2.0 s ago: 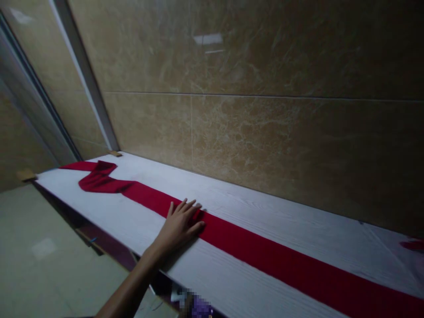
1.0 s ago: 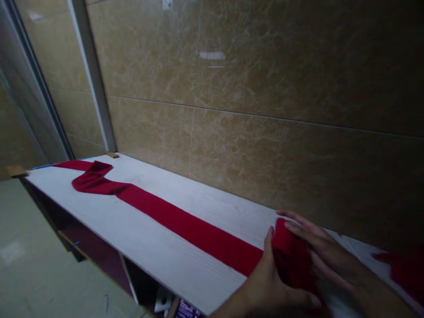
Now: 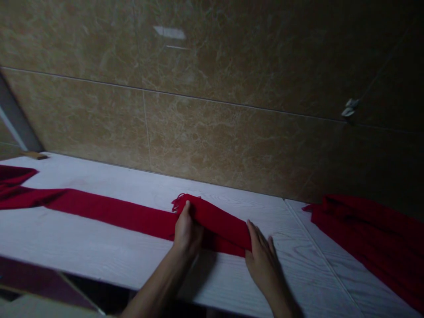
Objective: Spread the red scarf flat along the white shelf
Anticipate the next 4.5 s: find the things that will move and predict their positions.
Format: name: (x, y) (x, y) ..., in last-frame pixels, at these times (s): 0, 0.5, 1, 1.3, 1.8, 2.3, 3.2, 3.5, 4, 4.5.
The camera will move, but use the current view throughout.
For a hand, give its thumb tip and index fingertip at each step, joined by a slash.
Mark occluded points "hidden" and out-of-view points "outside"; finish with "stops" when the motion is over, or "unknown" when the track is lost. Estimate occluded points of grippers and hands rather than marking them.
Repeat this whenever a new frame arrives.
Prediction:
long red fringed scarf: (126, 215) (124, 213) (118, 213) (119, 213) (120, 211) (109, 209) (114, 210) (110, 211) (108, 209) (104, 207)
left hand: (191, 202)/(199, 197) (177, 205)/(186, 195) (167, 215)/(173, 206) (167, 219)/(169, 209) (166, 218)/(170, 204) (149, 201)/(138, 184) (208, 235)/(211, 217) (208, 235)/(210, 217) (194, 232)/(197, 214) (193, 232)/(196, 213)
right hand: (254, 253)/(246, 224) (253, 251)/(247, 223) (250, 250)/(244, 225) (249, 250)/(244, 225) (247, 248)/(244, 224) (241, 249)/(243, 223) (218, 236)/(221, 219) (209, 225)/(212, 211) (228, 232)/(228, 219) (220, 226)/(223, 212)

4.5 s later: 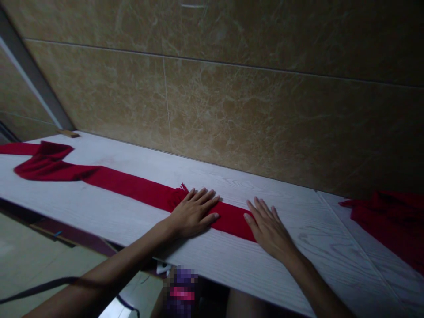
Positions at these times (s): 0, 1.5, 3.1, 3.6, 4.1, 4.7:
long red fringed scarf: (132, 186) (143, 194) (151, 195) (163, 201) (180, 207) (178, 205)
left hand: (219, 217)/(220, 198) (241, 225)/(238, 205) (198, 194)/(199, 183) (210, 200)/(213, 190) (274, 227)/(267, 221) (262, 213)/(253, 215)
right hand: (246, 213)/(247, 199) (257, 221)/(255, 205) unknown

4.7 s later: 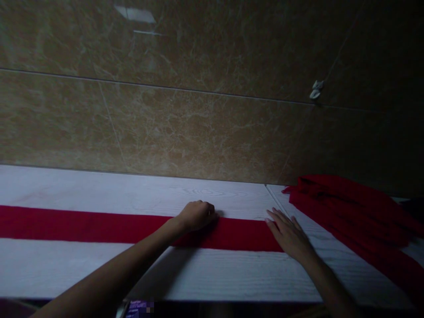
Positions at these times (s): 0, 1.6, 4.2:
long red fringed scarf: (129, 228) (119, 229) (43, 227)
left hand: (216, 215)/(210, 220) (223, 254)/(224, 220) (230, 253)/(220, 255)

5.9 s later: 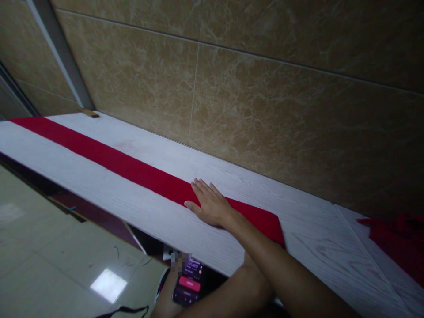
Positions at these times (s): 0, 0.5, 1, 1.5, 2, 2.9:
right hand: (184, 203)/(191, 183) (184, 202)/(191, 183) (227, 205)/(230, 189) (247, 216)/(248, 201) (248, 215)/(248, 202) (263, 222)/(267, 218)

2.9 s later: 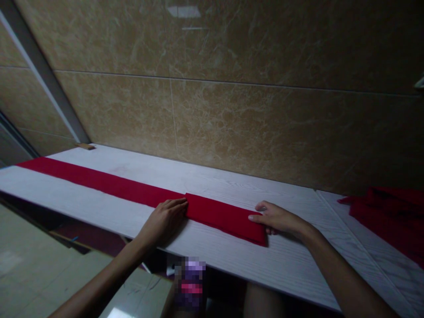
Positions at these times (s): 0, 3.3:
long red fringed scarf: (139, 193) (199, 213)
left hand: (184, 210)/(191, 207) (253, 268)/(244, 232)
right hand: (247, 216)/(253, 213) (354, 220)/(346, 207)

